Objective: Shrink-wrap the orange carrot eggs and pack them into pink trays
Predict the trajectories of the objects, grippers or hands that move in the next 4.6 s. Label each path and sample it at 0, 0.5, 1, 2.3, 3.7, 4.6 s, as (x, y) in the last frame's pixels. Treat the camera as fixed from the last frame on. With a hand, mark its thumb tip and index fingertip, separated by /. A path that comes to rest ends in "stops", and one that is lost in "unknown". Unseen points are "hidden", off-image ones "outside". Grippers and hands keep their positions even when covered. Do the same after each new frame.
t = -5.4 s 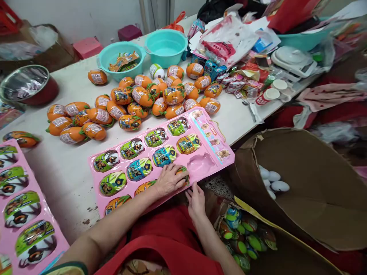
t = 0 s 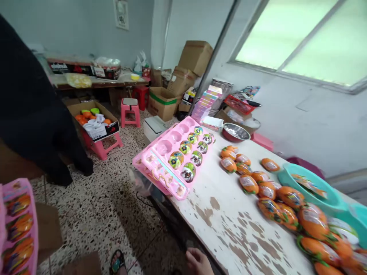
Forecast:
pink egg tray: (177, 155) (194, 160) (252, 249) (293, 267) stops
orange carrot egg: (248, 184) (248, 184) (248, 184) (226, 195) (213, 202) (226, 208)
orange carrot egg: (244, 170) (244, 170) (244, 170) (244, 170) (244, 170) (267, 180)
right hand: (185, 249)/(186, 250) (221, 209)/(205, 207) outside (235, 227)/(236, 213) (211, 204)/(216, 194) (275, 253)/(267, 252)

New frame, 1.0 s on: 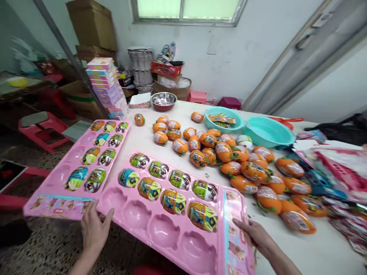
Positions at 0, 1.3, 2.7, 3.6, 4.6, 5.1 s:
pink egg tray: (175, 214) (200, 209) stops
orange carrot egg: (181, 146) (142, 181) (139, 193) (144, 194) stops
orange carrot egg: (174, 134) (174, 134) (174, 134) (185, 139) (170, 213) (167, 214)
left hand: (111, 208)/(100, 201) (144, 176)/(147, 173) unknown
right hand: (232, 222)/(232, 225) (167, 199)/(164, 187) (137, 196)/(141, 182) (180, 211)/(182, 210) (177, 223)/(175, 226) (173, 229)/(172, 233)

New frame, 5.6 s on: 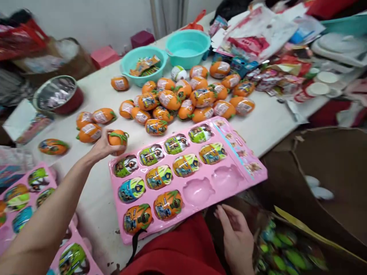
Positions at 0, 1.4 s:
orange carrot egg: (118, 140) (196, 194)
left hand: (127, 147)/(119, 133) (176, 147)/(179, 138)
right hand: (215, 207)/(219, 202) (222, 194)/(219, 194)

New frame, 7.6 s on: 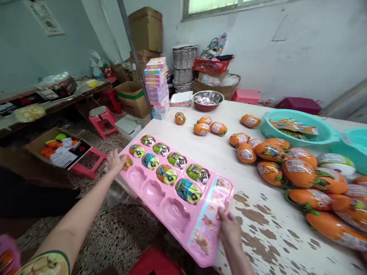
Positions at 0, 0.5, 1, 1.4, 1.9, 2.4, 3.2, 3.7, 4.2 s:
pink egg tray: (169, 187) (186, 194) (210, 204) (236, 215) (236, 215) (236, 215) (231, 218) (235, 218) (235, 218)
orange carrot egg: (201, 128) (201, 128) (199, 129) (199, 169) (198, 217) (195, 212) (195, 207) stops
orange carrot egg: (180, 118) (180, 118) (180, 118) (180, 118) (180, 118) (180, 118) (180, 118) (186, 129) (194, 144)
left hand: (127, 157)/(122, 154) (169, 144)/(168, 140) (208, 134)/(209, 129) (202, 170)/(204, 154) (195, 224)/(209, 216) (194, 216)/(209, 209) (180, 174)/(176, 165) unknown

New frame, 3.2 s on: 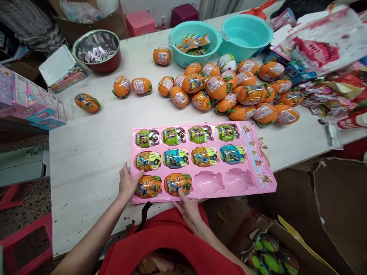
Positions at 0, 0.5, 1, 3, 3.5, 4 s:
orange carrot egg: (87, 102) (107, 114) (131, 128) (205, 180) stops
orange carrot egg: (121, 86) (121, 86) (121, 86) (121, 86) (120, 85) (162, 137)

